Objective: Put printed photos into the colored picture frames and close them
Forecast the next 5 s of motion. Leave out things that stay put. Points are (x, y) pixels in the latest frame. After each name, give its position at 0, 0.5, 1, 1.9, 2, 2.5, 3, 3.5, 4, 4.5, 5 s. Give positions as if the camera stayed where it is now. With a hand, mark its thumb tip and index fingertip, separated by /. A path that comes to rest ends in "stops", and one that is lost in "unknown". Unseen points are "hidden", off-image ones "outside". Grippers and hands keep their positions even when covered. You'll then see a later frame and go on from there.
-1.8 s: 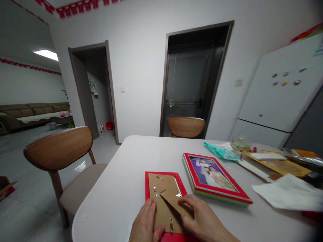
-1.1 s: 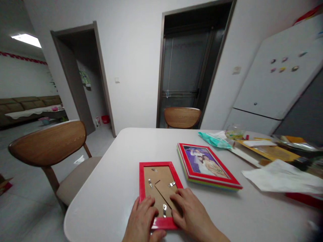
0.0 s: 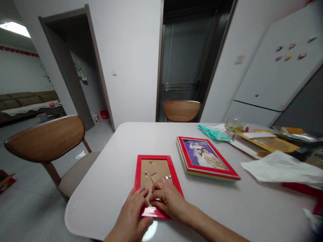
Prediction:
red picture frame (couple in red dress and dark suit): (157, 183) (157, 183) (157, 183) (157, 183) (157, 183) (157, 183) (157, 183) (157, 183) (157, 183) (157, 162) (207, 144)
right hand: (152, 201)/(151, 203) (162, 202)/(155, 200) (169, 177)/(165, 179) (149, 175)/(148, 178) (147, 174)/(147, 179) (145, 177)/(144, 182) (150, 163)/(151, 164) (153, 160)/(155, 163) (154, 157)/(155, 160) (162, 169)/(154, 174) (213, 145)/(207, 147)

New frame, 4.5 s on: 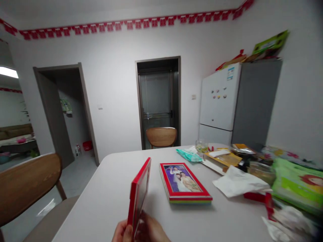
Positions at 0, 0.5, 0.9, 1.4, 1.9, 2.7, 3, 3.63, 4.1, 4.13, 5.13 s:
red picture frame (couple in red dress and dark suit): (140, 197) (176, 172) (186, 176) (156, 174) (139, 173) (137, 175) (137, 175) (138, 174) (136, 175) (136, 175) outside
printed couple photo with white back: hidden (175, 170) (185, 175) (156, 172) (138, 171) (136, 170) (136, 170) (138, 172) (136, 174) (135, 174) hidden
red picture frame (purple wedding photo): (182, 179) (182, 179) (182, 179) (158, 193) (140, 190) (141, 191) (141, 191) (141, 191) (143, 192) (143, 192) (135, 177)
lime green picture frame: (188, 202) (188, 202) (188, 202) (158, 196) (140, 193) (151, 183) stops
right hand: (144, 204)/(138, 212) (183, 171)/(180, 173) (195, 174)/(193, 176) (168, 177)/(163, 178) (151, 171)/(150, 170) (145, 173)/(143, 156) (148, 155)/(148, 174) (151, 180)/(154, 186) (151, 174)/(152, 173) (151, 174)/(152, 172) unknown

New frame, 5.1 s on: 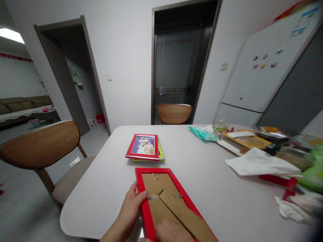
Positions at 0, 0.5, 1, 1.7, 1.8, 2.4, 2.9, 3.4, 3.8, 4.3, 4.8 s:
red picture frame (couple in red dress and dark suit): (169, 205) (155, 199) (156, 196) (156, 196) (156, 196) (156, 196) (156, 196) (156, 196) (164, 201) (174, 205) (172, 201)
brown backing board with stand and clips: (168, 204) (154, 197) (155, 195) (155, 195) (155, 195) (155, 195) (155, 195) (155, 195) (163, 198) (166, 196) (120, 204)
left hand: (149, 189)/(145, 177) (137, 193)/(133, 174) (137, 192)/(135, 174) (136, 192)/(137, 176) (135, 194)/(136, 177) (135, 193)/(134, 175) (136, 193)/(135, 175) (136, 193)/(135, 175) (143, 196)/(142, 177) (150, 191)/(146, 180) (111, 191)/(110, 188)

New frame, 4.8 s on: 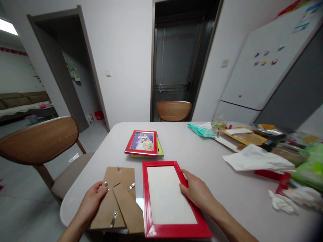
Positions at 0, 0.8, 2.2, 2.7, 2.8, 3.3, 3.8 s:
red picture frame (couple in red dress and dark suit): (170, 195) (176, 195) (176, 193) stops
printed couple photo with white back: (169, 194) (153, 184) (159, 182) (177, 188) stops
left hand: (110, 186)/(109, 183) (152, 180)/(145, 159) (147, 186)/(141, 172) (161, 219)/(165, 197) (162, 215)/(164, 198) (164, 216)/(166, 200) (164, 218)/(166, 202)
right hand: (184, 183)/(181, 171) (184, 174)/(181, 166) (175, 171)/(168, 164) (182, 176)/(173, 167) (183, 176)/(174, 168) (184, 177)/(181, 174) (182, 178)/(185, 178)

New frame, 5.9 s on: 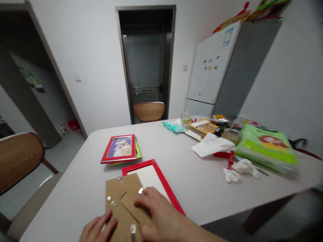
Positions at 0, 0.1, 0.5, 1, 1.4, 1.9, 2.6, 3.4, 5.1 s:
red picture frame (couple in red dress and dark suit): (151, 192) (151, 192) (151, 192) (140, 193) (143, 194) stops
brown backing board with stand and clips: (127, 206) (143, 204) (145, 194) (141, 192) stops
right hand: (141, 228)/(133, 206) (160, 217)/(148, 203) (159, 206)/(150, 195) (151, 207)/(146, 196) (153, 194)/(148, 186) (155, 186)/(150, 184) (147, 226)/(142, 222) (132, 197)/(127, 193) (136, 167)/(137, 168)

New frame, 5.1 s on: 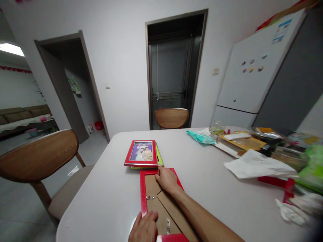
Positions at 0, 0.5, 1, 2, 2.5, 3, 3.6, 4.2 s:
red picture frame (couple in red dress and dark suit): (166, 205) (185, 198) (207, 191) (201, 183) stops
printed couple photo with white back: hidden hidden (208, 189) (200, 182) stops
red picture frame (purple wedding photo): (142, 152) (142, 152) (142, 152) (142, 152) (152, 174) (155, 205) (153, 207) (156, 207)

